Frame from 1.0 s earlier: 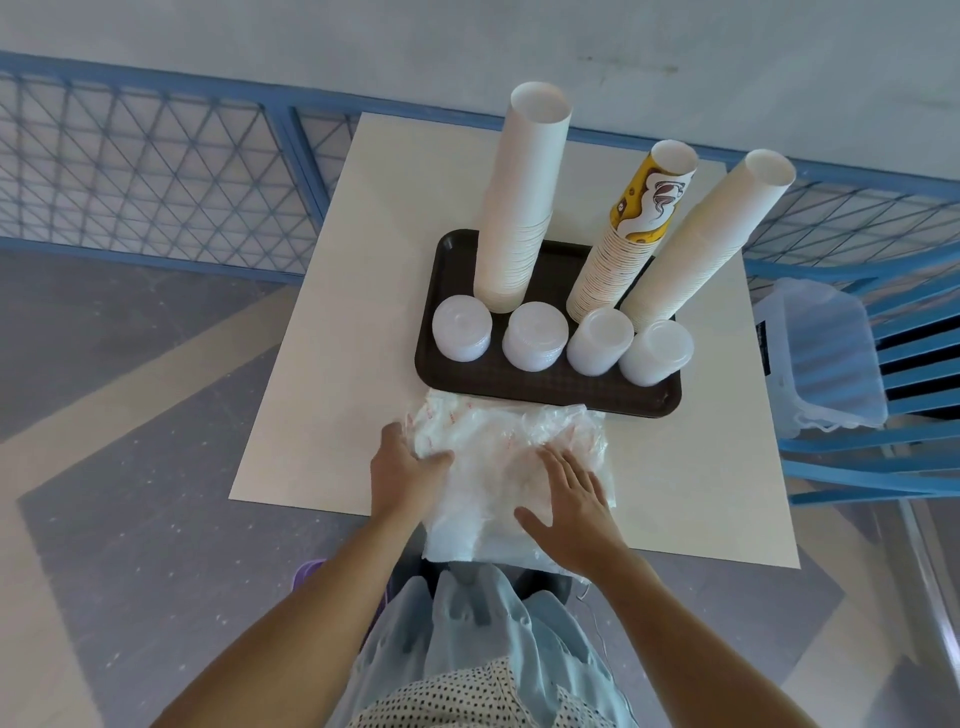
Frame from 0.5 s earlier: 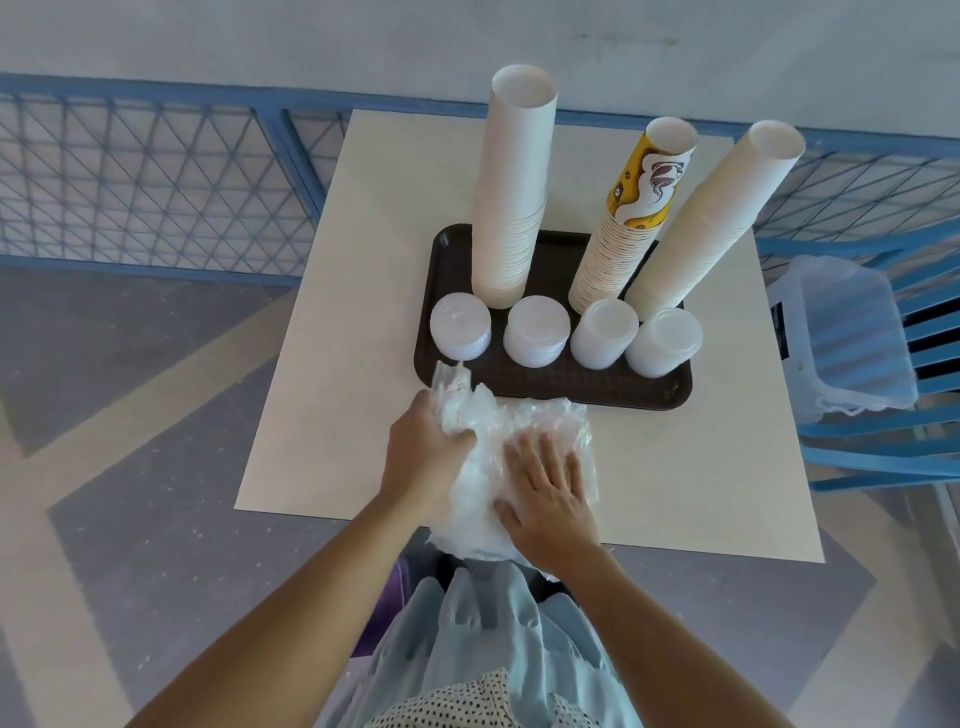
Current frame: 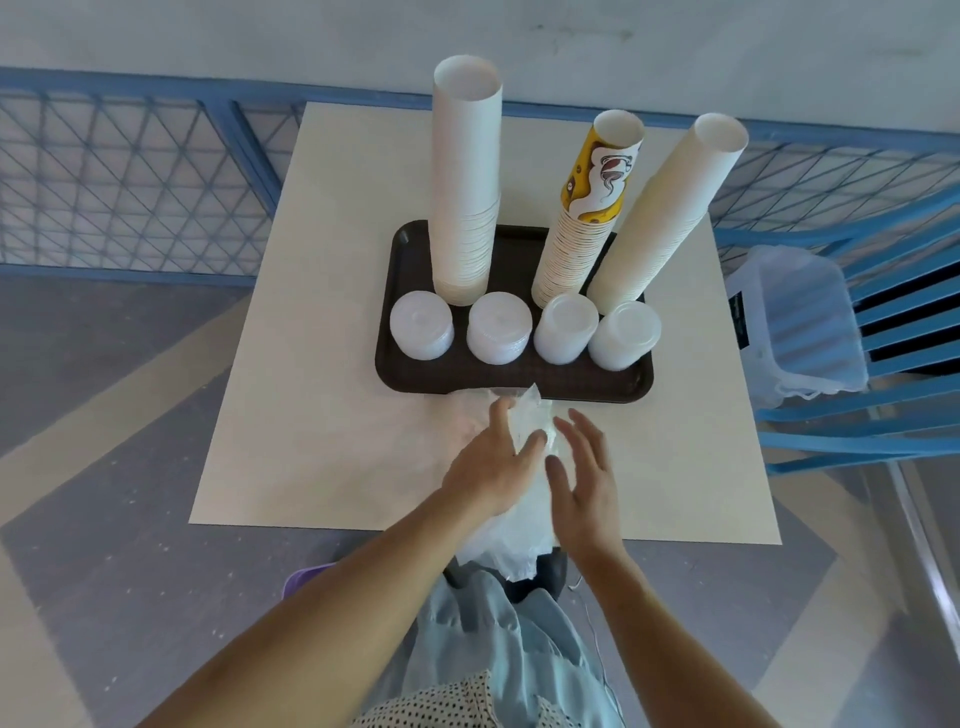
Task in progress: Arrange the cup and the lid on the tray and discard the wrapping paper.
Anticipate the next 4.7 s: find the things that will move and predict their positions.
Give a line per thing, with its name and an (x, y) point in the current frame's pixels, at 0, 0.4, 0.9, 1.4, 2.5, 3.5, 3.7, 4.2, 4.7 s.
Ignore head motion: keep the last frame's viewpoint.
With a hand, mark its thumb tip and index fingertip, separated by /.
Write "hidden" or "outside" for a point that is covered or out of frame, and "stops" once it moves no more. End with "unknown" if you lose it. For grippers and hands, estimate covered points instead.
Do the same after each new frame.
translucent white plastic wrapping: (507, 477) (501, 482) (499, 483) (504, 486) (500, 486) (504, 473) (511, 466) (605, 514) (659, 600)
left hand: (540, 434)/(517, 406) (507, 459)/(525, 461) (509, 483)/(505, 445) (493, 458)/(473, 455) (492, 458)/(499, 427) (518, 446)/(515, 432) (517, 445)/(512, 425) (590, 535)/(597, 494) (681, 615)/(622, 585)
right hand: (557, 455)/(557, 422) (528, 464)/(522, 454) (514, 468)/(515, 444) (526, 478)/(518, 456) (532, 471)/(512, 448) (517, 444)/(531, 442) (558, 429)/(539, 402) (656, 536)/(626, 487) (718, 550)/(696, 498)

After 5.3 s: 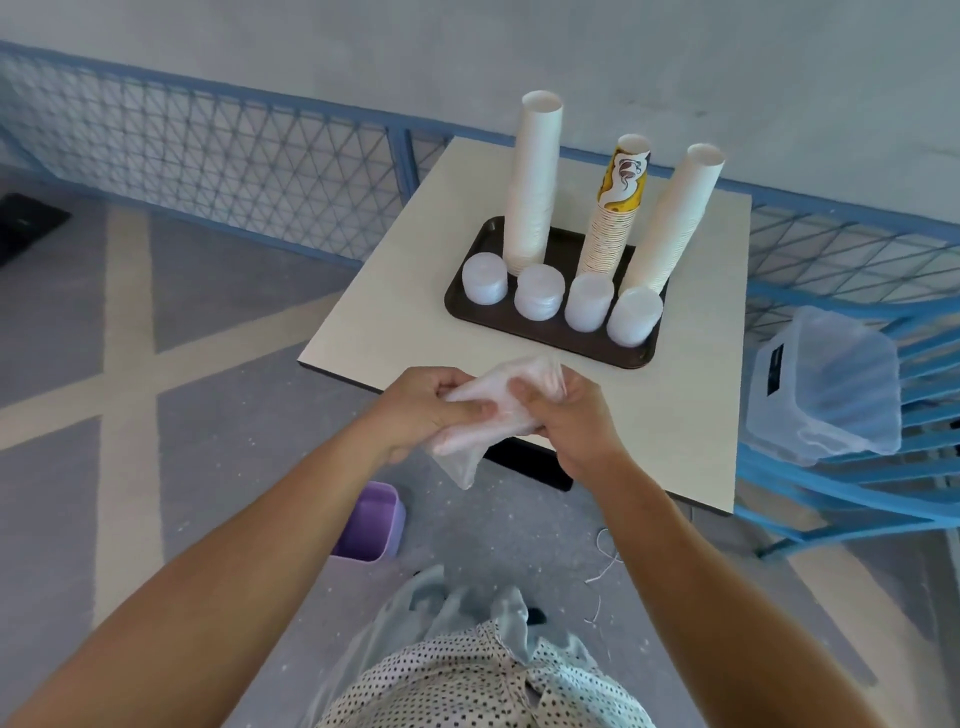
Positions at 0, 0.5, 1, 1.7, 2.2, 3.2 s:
translucent white plastic wrapping: (492, 414) (396, 449) (244, 501) (235, 489) (283, 494) (340, 515)
left hand: (501, 407)/(489, 402) (390, 461)/(381, 441) (228, 509)/(223, 496) (207, 493)/(205, 486) (248, 508)/(254, 486) (315, 523)/(305, 516)
right hand: (513, 382)/(517, 381) (395, 486)/(395, 427) (235, 516)/(266, 502) (259, 491)/(271, 478) (332, 491)/(343, 490) (366, 522)/(368, 516)

